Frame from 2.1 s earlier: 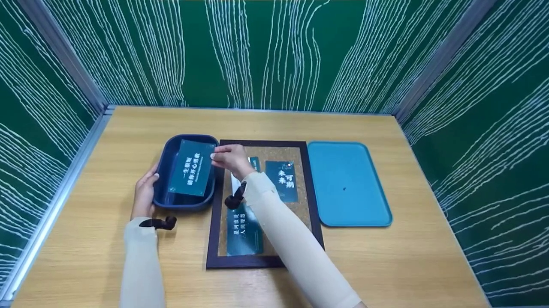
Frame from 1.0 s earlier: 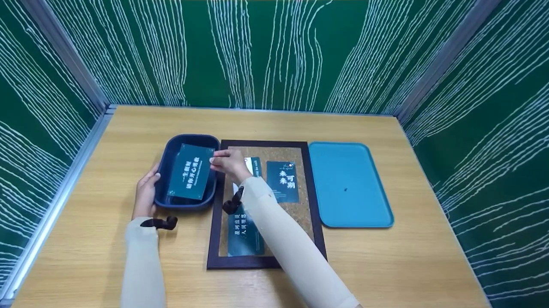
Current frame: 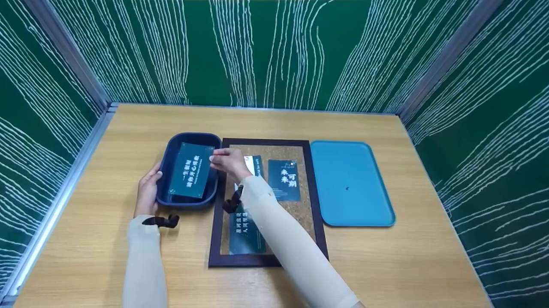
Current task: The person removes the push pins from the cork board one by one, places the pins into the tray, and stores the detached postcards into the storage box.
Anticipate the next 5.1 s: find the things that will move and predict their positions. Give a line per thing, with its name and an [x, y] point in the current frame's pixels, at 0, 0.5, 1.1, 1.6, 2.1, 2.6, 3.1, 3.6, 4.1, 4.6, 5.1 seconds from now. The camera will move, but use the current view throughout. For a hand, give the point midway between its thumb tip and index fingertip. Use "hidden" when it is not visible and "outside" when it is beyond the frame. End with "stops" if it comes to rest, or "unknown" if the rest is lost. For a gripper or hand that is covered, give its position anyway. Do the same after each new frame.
left hand: [172, 165] [173, 165] [173, 165] [173, 164] [172, 164] [175, 156] [210, 152] [238, 169] [255, 194] [263, 211] [265, 220]
right hand: [223, 154] [220, 155] [222, 158] [226, 157] [231, 157] [239, 158] [249, 165] [259, 173] [270, 183] [274, 192] [272, 199]

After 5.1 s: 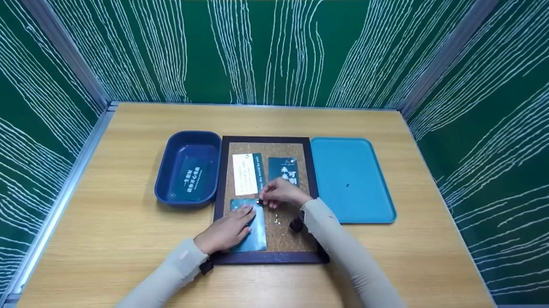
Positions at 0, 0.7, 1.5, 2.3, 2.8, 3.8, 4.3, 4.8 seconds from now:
small silver push pin: [259, 201] [259, 201] [259, 202] [259, 203] [259, 202] [264, 200] [272, 194] [287, 183]
right hand: [272, 196] [271, 199] [271, 201] [271, 201] [270, 201] [277, 198] [284, 193] [299, 182]

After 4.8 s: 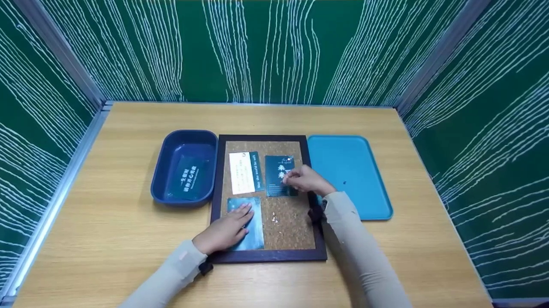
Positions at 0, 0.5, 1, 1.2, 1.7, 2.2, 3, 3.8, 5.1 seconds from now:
small silver push pin: [284, 181] [299, 173] [316, 167] [322, 165] [334, 164] [338, 163] [342, 162] [348, 180] [348, 180]
right hand: [296, 180] [313, 170] [329, 164] [335, 163] [347, 161] [352, 161] [355, 160] [356, 160] [333, 161]

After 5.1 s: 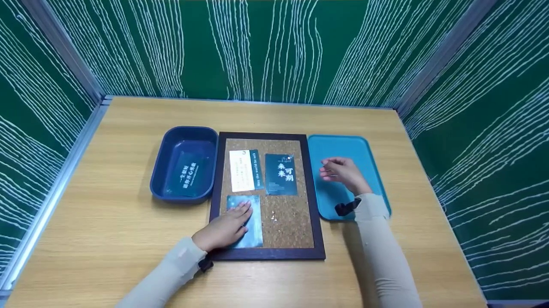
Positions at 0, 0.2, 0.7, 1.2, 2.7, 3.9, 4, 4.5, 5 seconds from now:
right hand: [333, 161] [326, 164] [307, 176] [290, 187] [277, 198] [273, 199] [273, 199] [267, 199] [269, 204]

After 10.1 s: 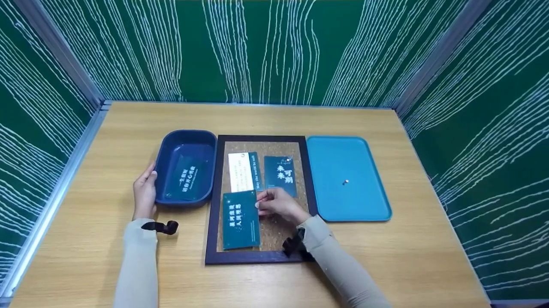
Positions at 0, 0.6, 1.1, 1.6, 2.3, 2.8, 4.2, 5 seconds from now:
teal postcard reading 星河滚烫: [241, 220] [234, 198] [222, 181] [209, 174] [202, 168] [194, 169] [187, 172] [187, 175]
right hand: [268, 202] [263, 182] [254, 167] [240, 160] [232, 154] [223, 155] [213, 158] [213, 159]

